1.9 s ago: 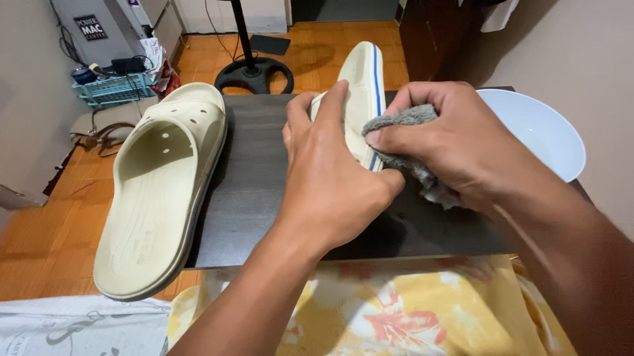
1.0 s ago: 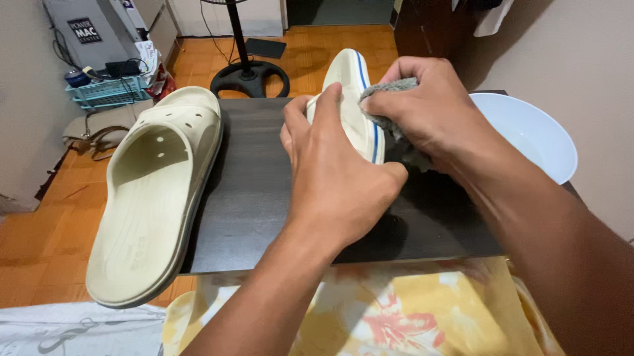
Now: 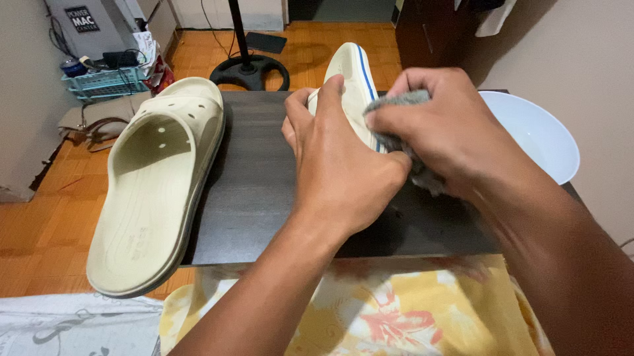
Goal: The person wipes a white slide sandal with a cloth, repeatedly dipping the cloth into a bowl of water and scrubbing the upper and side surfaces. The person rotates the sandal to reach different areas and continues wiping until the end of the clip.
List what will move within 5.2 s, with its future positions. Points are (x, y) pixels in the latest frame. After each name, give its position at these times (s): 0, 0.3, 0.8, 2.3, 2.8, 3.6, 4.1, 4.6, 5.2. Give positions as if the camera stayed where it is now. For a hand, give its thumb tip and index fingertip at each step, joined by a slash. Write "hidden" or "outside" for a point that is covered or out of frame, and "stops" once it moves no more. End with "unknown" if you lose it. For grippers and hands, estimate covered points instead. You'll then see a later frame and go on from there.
white slide sandal with blue stripe: (354, 104) (354, 104) (352, 102) (341, 128) stops
gray cleaning cloth: (403, 133) (398, 115) (398, 134) (381, 117) (374, 107) (374, 108) (383, 129) (367, 96) (563, 118)
left hand: (397, 156)/(326, 77) (393, 160)/(333, 76) (386, 153)/(327, 77) (332, 86)/(327, 97) (330, 86)/(322, 97) (323, 84)/(323, 104) stops
right hand: (372, 118)/(387, 118) (365, 98)/(380, 97) (365, 124)/(380, 126) (355, 87)/(367, 95) (352, 79)/(361, 86) (344, 80)/(356, 84) (356, 108)/(375, 114) (344, 78)/(359, 82) (522, 121)/(547, 118)

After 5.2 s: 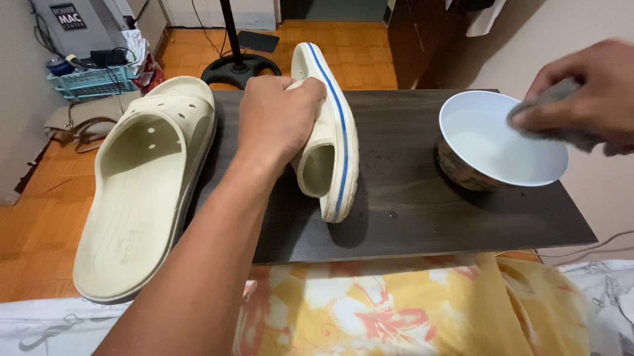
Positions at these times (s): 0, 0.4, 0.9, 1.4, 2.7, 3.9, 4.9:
gray cleaning cloth: (555, 117) (532, 135) (511, 106) (387, 132) (383, 147) (363, 107) (378, 157)
right hand: (514, 120)/(539, 117) (495, 145)/(517, 131) (478, 80)/(472, 85) (344, 108)/(366, 114) (347, 121)/(371, 134) (338, 86)/(355, 92) (346, 130)/(368, 141)

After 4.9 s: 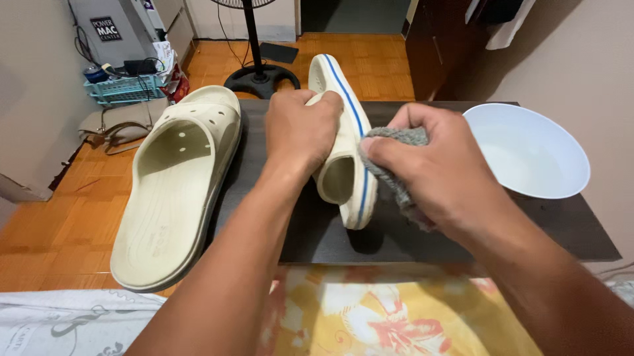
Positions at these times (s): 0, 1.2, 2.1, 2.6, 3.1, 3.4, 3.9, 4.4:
white slide sandal with blue stripe: (349, 138) (345, 138) (340, 112) (340, 112) (335, 111) stops
gray cleaning cloth: (398, 168) (375, 111) (406, 125) (382, 113) (377, 120) (369, 124) (362, 101) (366, 106)
left hand: (333, 96)/(332, 114) (331, 99)/(329, 116) (343, 76)/(323, 89) (344, 83)/(325, 93) (349, 78)/(318, 83) (354, 81)/(313, 86) (345, 73)/(319, 90) (342, 74)/(314, 86)
right hand: (368, 141)/(389, 153) (351, 94)/(363, 99) (383, 101)/(387, 102) (356, 95)/(370, 99) (354, 107)/(371, 115) (349, 110)/(364, 117) (341, 88)/(359, 90) (344, 99)/(367, 94)

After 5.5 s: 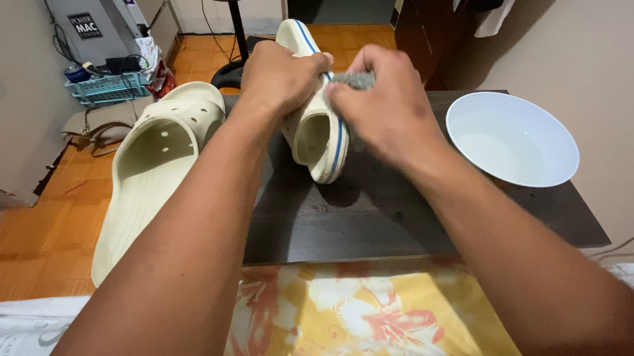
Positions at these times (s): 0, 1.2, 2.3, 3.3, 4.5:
gray cleaning cloth: (352, 95) (352, 83) (360, 111) (346, 72) (362, 113)
left hand: (327, 60)/(298, 72) (325, 59)/(300, 73) (321, 57)/(300, 70) (309, 54)/(306, 72) (304, 56)/(300, 75)
right hand: (332, 89)/(358, 92) (331, 76)/(353, 81) (337, 105)/(357, 109) (325, 67)/(341, 70) (336, 109)/(355, 107)

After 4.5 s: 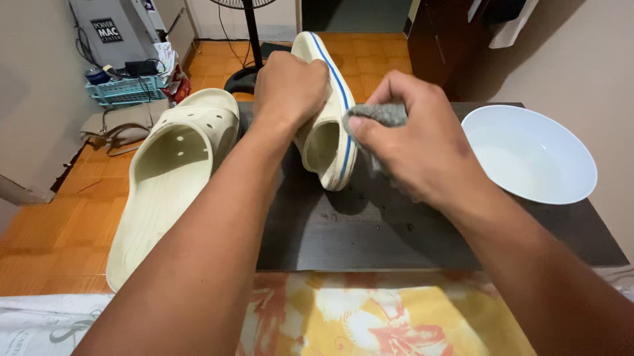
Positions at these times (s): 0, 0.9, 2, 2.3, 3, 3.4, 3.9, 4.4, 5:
white slide sandal with blue stripe: (329, 109) (327, 107) (347, 142) stops
gray cleaning cloth: (376, 127) (366, 102) (381, 112) (380, 123) (370, 101) (385, 129) (385, 139) (380, 115) (370, 102)
left hand: (318, 66)/(314, 85) (315, 69)/(317, 88) (343, 92)/(329, 109) (338, 90)/(330, 110) (335, 89)/(328, 110) (340, 91)/(331, 114) (338, 91)/(329, 112) (335, 91)/(328, 111) (335, 92)/(329, 118)
right hand: (351, 122)/(370, 120) (341, 84)/(360, 87) (353, 97)/(368, 100) (355, 111)/(374, 120) (353, 100)/(369, 105) (361, 129)/(379, 132) (367, 148)/(390, 152) (355, 118)/(375, 120) (355, 104)/(376, 102)

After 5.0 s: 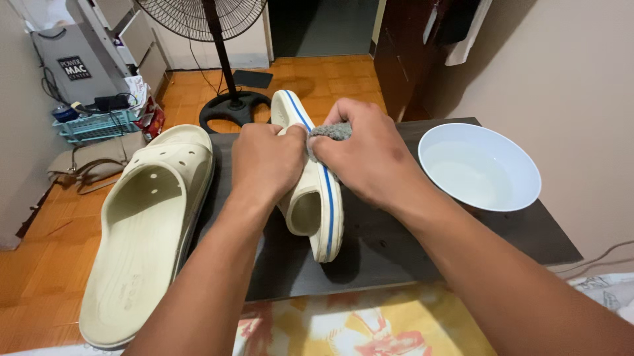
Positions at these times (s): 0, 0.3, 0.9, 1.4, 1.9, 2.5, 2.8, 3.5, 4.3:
gray cleaning cloth: (329, 137) (339, 155) (345, 165) (333, 155) (319, 126) (327, 131) (340, 164) (341, 150) (338, 150)
right hand: (315, 140)/(335, 137) (322, 159)/(344, 159) (323, 170)/(345, 170) (317, 166)/(337, 168) (308, 135)/(326, 135) (307, 136)/(328, 135) (318, 175)/(338, 175) (319, 160)/(339, 159) (320, 158)/(340, 157)

